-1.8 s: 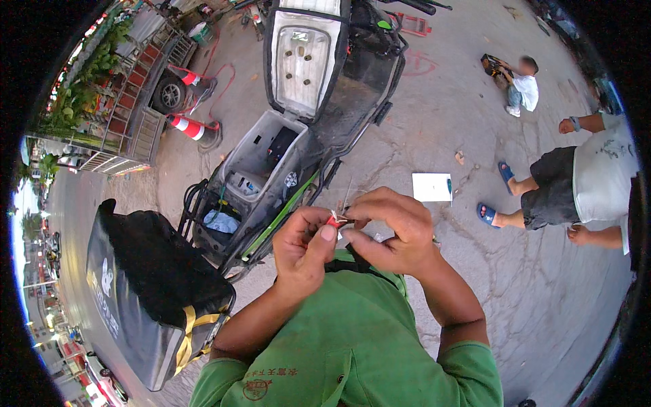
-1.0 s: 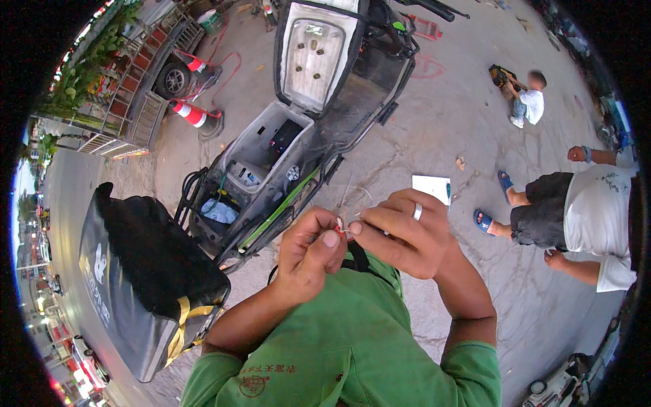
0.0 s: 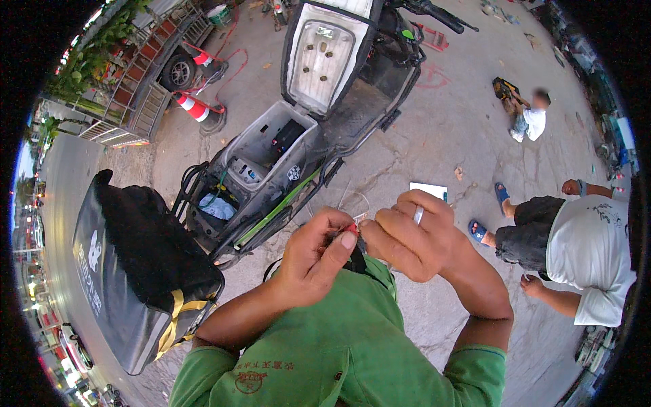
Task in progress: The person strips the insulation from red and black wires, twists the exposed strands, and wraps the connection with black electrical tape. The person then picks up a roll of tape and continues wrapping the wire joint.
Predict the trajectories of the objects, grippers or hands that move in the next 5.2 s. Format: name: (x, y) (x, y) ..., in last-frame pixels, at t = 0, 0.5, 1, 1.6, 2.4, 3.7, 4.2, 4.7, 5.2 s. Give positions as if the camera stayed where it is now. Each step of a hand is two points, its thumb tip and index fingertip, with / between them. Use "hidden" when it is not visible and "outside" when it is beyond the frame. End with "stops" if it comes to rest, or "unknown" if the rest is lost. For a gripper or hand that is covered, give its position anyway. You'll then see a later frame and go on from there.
red and black wires with connector: (352, 229) (342, 227) (346, 227) (352, 230) (341, 223) (346, 241) (342, 224) (344, 261) (338, 266)
left hand: (352, 239)/(353, 232) (335, 228)/(341, 216) (343, 237)/(342, 221) (349, 238)/(349, 228) (340, 235)/(340, 219) (335, 245)/(345, 231) (339, 232)/(339, 224) (337, 256)/(349, 264) (337, 258)/(341, 274)
right hand: (379, 234)/(374, 225) (361, 228)/(363, 239) (376, 238)/(394, 224) (386, 245)/(378, 232) (374, 235)/(385, 210) (358, 240)/(361, 242) (382, 235)/(377, 221) (362, 264)/(356, 248) (368, 271)/(357, 263)

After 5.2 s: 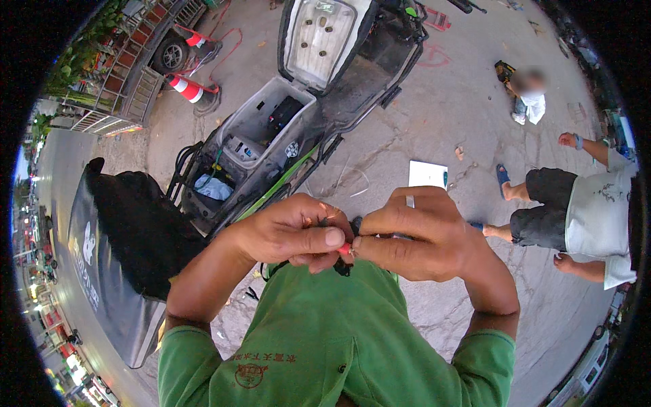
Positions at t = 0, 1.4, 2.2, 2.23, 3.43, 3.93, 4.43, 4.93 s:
red and black wires with connector: (345, 248) (333, 222) (338, 235) (337, 235) (339, 210) (340, 223) (337, 213) (334, 195)
left hand: (345, 240)/(347, 256) (313, 234)/(332, 219) (339, 243)/(344, 248) (339, 244)/(343, 250) (342, 217)/(345, 222) (342, 230)/(345, 238) (342, 223)/(344, 211) (344, 203)/(345, 207)
right hand: (377, 253)/(367, 244) (349, 221)/(348, 227) (376, 248)/(361, 237) (376, 248)/(362, 239) (379, 221)/(381, 203) (374, 236)/(366, 227) (359, 218)/(362, 214) (359, 215)/(366, 192)

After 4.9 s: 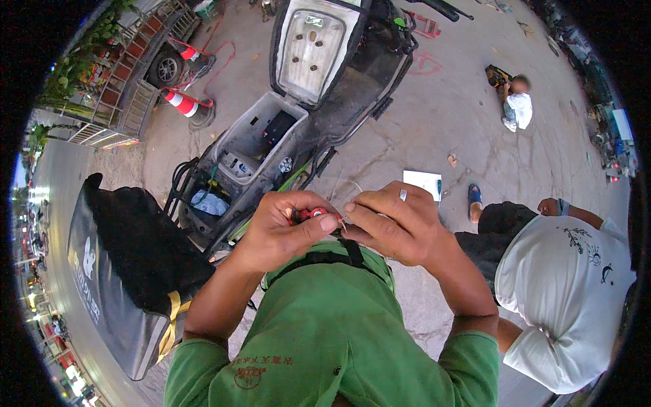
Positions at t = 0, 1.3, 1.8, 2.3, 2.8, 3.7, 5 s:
red and black wires with connector: (323, 214) (341, 258) (342, 264) (351, 264) (338, 272) (342, 261) (343, 267)
left hand: (333, 221)/(335, 224) (345, 269)/(351, 241) (344, 251)/(349, 263) (346, 275)/(346, 267) (343, 280)/(345, 267) (349, 273)/(345, 261) (351, 275)/(351, 260)
right hand: (349, 231)/(354, 210) (366, 263)/(368, 251) (371, 265)/(368, 255) (372, 273)/(370, 261) (360, 275)/(364, 265) (369, 261)/(382, 246) (367, 267)/(369, 252)

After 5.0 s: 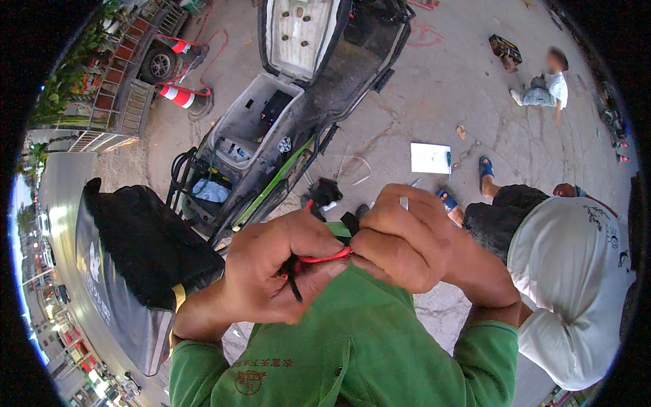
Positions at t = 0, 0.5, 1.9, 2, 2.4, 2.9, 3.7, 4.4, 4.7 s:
red and black wires with connector: (331, 256) (345, 249) (340, 248) (340, 246) (324, 191) (343, 205) (348, 227) (349, 235) (351, 240)
left hand: (340, 265)/(336, 249) (325, 257)/(327, 257) (324, 258)/(330, 250) (318, 251)/(328, 247) (322, 205)/(312, 192) (329, 208)/(328, 189) (333, 239)/(336, 218) (343, 252)/(340, 235) (347, 256)/(339, 241)
right hand: (361, 254)/(358, 239) (355, 252)/(359, 245) (351, 247)/(354, 243) (350, 238)/(351, 247) (334, 233)/(343, 190) (346, 220)/(353, 204) (367, 234)/(361, 222) (361, 238)/(356, 231) (365, 243)/(360, 235)

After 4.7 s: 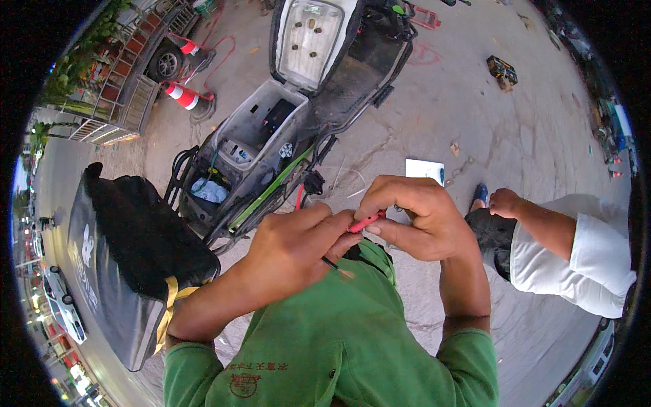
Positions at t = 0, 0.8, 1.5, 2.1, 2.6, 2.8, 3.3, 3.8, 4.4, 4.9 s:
red and black wires with connector: (358, 225) (343, 220) (347, 199) (336, 175) (332, 178) (333, 175) (314, 167) (323, 177) (319, 159) (320, 155)
left hand: (352, 242)/(346, 226) (337, 228)/(337, 244) (339, 206)/(333, 233) (322, 187)/(333, 216) (320, 188)/(328, 218) (323, 187)/(330, 214) (302, 158)/(338, 192) (265, 152)/(353, 178) (240, 154)/(332, 128) (259, 163)/(319, 123)
right hand: (371, 228)/(367, 218) (355, 224)/(349, 213) (354, 201)/(348, 194) (337, 191)/(331, 169) (336, 187)/(328, 168) (338, 190)/(328, 165) (360, 152)/(352, 147) (384, 194)/(379, 185) (363, 215)/(367, 201) (324, 195)/(326, 182)

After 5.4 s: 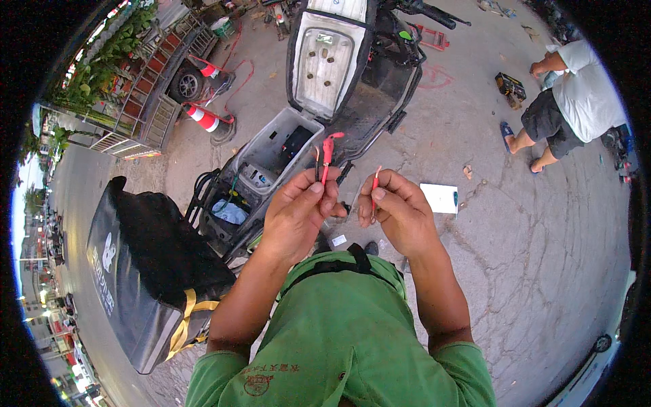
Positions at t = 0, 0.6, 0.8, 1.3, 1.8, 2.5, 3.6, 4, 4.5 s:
red and black wires with connector: (324, 173) (348, 239) (346, 257) (340, 254) (339, 240) (324, 214) (370, 206) (365, 247) (364, 259)
left hand: (316, 184)/(334, 173) (337, 224)/(341, 224) (337, 222)/(340, 213) (329, 217)/(332, 209) (324, 206)/(325, 207) (312, 204)/(311, 202) (358, 208)/(353, 206) (367, 215)/(361, 204) (361, 234)/(360, 224)
right hand: (377, 193)/(367, 195) (366, 209)/(353, 206) (361, 218)/(350, 211) (350, 231)/(342, 228) (347, 221)/(341, 215) (337, 223)/(333, 217) (376, 213)/(368, 207) (381, 209)/(385, 195) (371, 213)/(374, 207)

